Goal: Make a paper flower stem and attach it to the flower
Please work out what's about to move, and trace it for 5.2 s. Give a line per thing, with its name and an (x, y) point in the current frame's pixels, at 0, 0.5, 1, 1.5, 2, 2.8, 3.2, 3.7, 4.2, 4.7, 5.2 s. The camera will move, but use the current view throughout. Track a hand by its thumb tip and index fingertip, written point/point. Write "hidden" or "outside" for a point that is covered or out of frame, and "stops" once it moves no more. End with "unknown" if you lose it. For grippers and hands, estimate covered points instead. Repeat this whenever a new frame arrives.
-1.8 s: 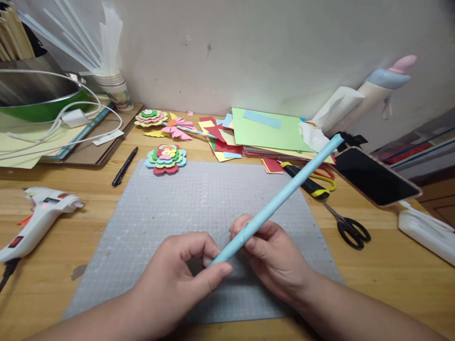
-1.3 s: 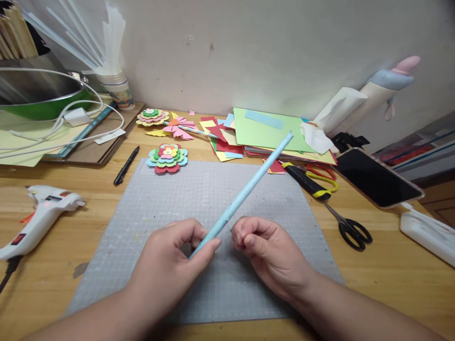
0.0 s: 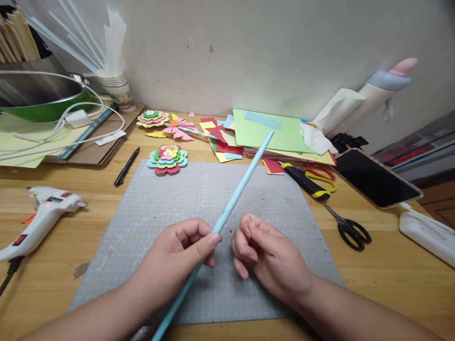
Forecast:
light blue rolled paper tube: (220, 224) (210, 215) (215, 230) (215, 235) (210, 238) (212, 239) (210, 240) (208, 246) (206, 243) (217, 241) (217, 237)
left hand: (218, 231)/(212, 250) (207, 215)/(208, 211) (208, 221)/(211, 227) (213, 233)/(213, 228) (213, 236)/(212, 233) (218, 244)/(220, 237) (219, 248)/(224, 244) (218, 248)/(216, 246) (221, 243)/(215, 251) (231, 253)/(222, 227) (226, 246)/(222, 219)
right hand: (244, 215)/(250, 242) (218, 251)/(212, 255) (228, 244)/(217, 260) (230, 254)/(224, 275) (224, 261)/(215, 274) (225, 259)/(213, 274) (222, 273)/(215, 281) (222, 268)/(214, 290) (213, 270)/(221, 289) (216, 253)/(217, 274) (215, 258)/(220, 264)

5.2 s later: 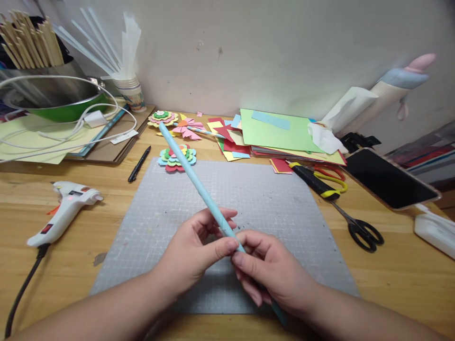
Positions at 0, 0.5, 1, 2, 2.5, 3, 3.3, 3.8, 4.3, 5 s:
light blue rolled paper tube: (227, 230) (236, 229) (230, 230) (232, 232) (238, 224) (233, 227) (230, 225) (229, 231) (222, 233) (227, 236)
left hand: (237, 239)/(231, 213) (235, 232)/(232, 220) (224, 222)/(216, 234) (226, 222)/(222, 233) (228, 227)/(217, 240) (213, 208)/(212, 231) (213, 207)/(212, 229) (225, 223)/(228, 217) (225, 231)/(229, 231) (232, 242)/(227, 222)
right hand: (227, 250)/(229, 256) (236, 231)/(231, 244) (228, 244)/(236, 240) (232, 235)/(224, 246) (230, 237)/(236, 236) (234, 232)/(235, 235) (237, 235)/(237, 236) (238, 240)/(226, 240) (238, 254)/(219, 267) (232, 248)/(214, 257)

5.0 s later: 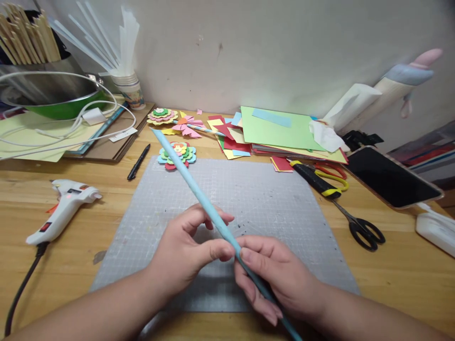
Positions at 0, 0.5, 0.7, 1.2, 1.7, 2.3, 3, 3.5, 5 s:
light blue rolled paper tube: (227, 235) (228, 231) (227, 233) (229, 236) (236, 237) (236, 240) (240, 239) (243, 232) (237, 235)
left hand: (232, 241)/(226, 221) (218, 215)/(224, 222) (220, 218)/(218, 224) (218, 214)/(212, 232) (210, 216)/(219, 215) (209, 215)/(210, 221) (191, 205)/(189, 203) (211, 207)/(211, 203) (222, 216)/(217, 227)
right hand: (232, 247)/(214, 256) (236, 241)/(222, 256) (233, 245)/(215, 252) (230, 244)/(211, 244) (234, 238)/(216, 242) (232, 239)/(214, 245) (240, 235)/(225, 251) (246, 232)/(234, 246) (233, 242)/(224, 240)

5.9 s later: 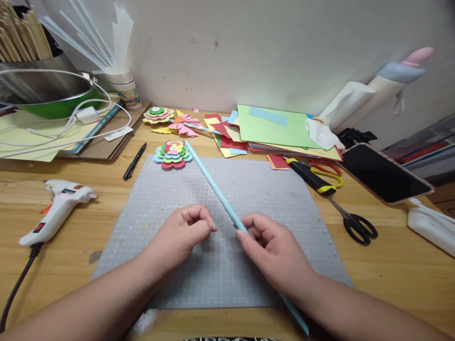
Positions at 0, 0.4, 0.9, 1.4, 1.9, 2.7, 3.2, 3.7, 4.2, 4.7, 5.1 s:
light blue rolled paper tube: (242, 230) (250, 228) (255, 230) (252, 217) (247, 222) (264, 203) (285, 189) (303, 180) (286, 185) (239, 227) (225, 219)
left hand: (211, 223)/(209, 229) (217, 215)/(219, 221) (212, 207)/(203, 217) (214, 208)/(225, 215) (223, 221)/(238, 218) (214, 232)/(197, 193) (230, 228)/(213, 190) (294, 284)/(288, 244) outside/(351, 315) (226, 207)/(224, 210) (217, 203)/(216, 213)
right hand: (233, 232)/(230, 236) (240, 211)/(229, 219) (244, 207)/(233, 215) (242, 212)/(234, 194) (232, 223)/(228, 223) (252, 199)/(241, 194) (274, 185)/(263, 176) (293, 169)/(286, 162) (280, 181)/(273, 164) (242, 235)/(233, 220) (234, 233)/(226, 244)

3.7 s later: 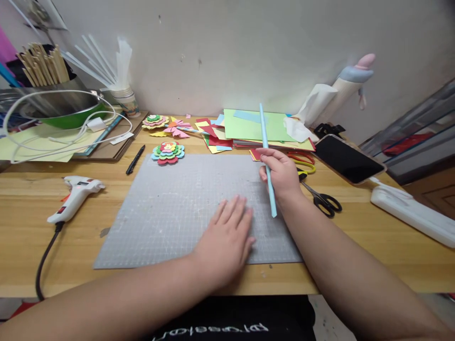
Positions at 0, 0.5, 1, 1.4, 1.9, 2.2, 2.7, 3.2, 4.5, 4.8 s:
light blue rolled paper tube: (267, 163) (252, 167) (213, 197) (202, 192) (210, 196) (209, 198) (208, 197) (206, 197) (184, 181) (185, 177)
left hand: (258, 241)/(258, 215) (306, 291)/(294, 253) (202, 183)/(203, 188) (195, 179)/(196, 190) (197, 180)/(202, 185) (206, 190)/(207, 189) (206, 192)/(211, 191) (203, 187)/(206, 188) (164, 161)/(167, 162) (175, 165)/(173, 172)
right hand: (259, 155)/(255, 150) (246, 163)/(243, 152) (212, 200)/(209, 193) (208, 200)/(204, 211) (210, 200)/(212, 207) (205, 206)/(215, 208) (208, 201)/(211, 210) (207, 200)/(207, 212) (211, 201)/(209, 208) (219, 201)/(216, 200)

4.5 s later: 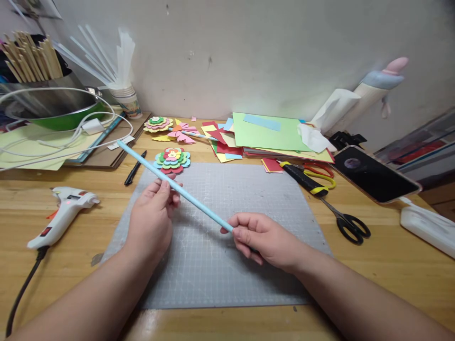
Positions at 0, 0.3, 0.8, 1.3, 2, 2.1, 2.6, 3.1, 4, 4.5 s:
light blue rolled paper tube: (193, 201) (195, 195) (213, 198) (211, 199) (222, 233) (222, 232) (215, 223) (208, 206) (212, 196) (243, 196)
left hand: (171, 176)/(173, 177) (183, 182)/(180, 190) (165, 171)/(172, 174) (156, 168)/(172, 171) (184, 177)/(191, 188) (185, 178)/(193, 187) (189, 182)/(194, 192) (173, 175)/(181, 180) (186, 182)/(196, 185) (190, 186)/(200, 189)
right hand: (227, 227)/(223, 235) (234, 226)/(229, 222) (242, 208)/(235, 206) (239, 212)/(235, 216) (221, 246)/(220, 248) (220, 246)/(219, 248) (220, 235)/(221, 238) (238, 206)/(218, 220) (228, 219)/(234, 245) (235, 213)/(235, 227)

